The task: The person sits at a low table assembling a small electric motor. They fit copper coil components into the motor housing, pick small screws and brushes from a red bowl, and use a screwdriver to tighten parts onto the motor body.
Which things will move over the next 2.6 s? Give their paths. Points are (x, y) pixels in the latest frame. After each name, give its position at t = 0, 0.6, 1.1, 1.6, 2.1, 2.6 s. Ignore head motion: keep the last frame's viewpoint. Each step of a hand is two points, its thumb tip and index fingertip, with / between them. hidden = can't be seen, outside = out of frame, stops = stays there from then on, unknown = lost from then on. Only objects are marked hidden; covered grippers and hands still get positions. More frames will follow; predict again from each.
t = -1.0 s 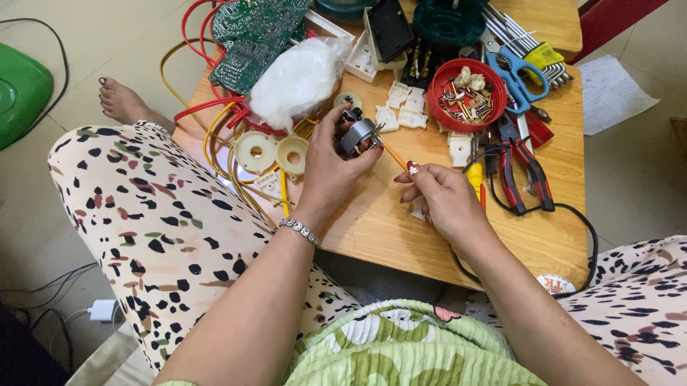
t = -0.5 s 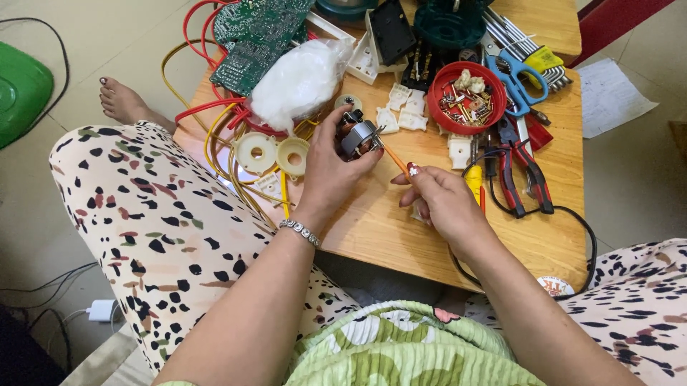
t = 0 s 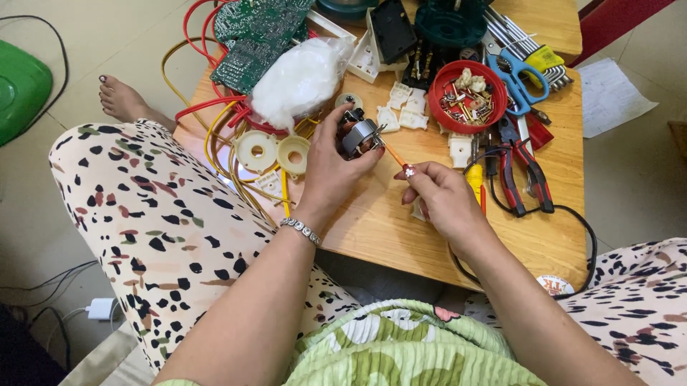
right hand: (411, 173)/(402, 178) (413, 168)/(394, 168) (409, 165)/(388, 166) (401, 172)/(387, 171) (402, 170)/(387, 171) (399, 176)/(398, 160)

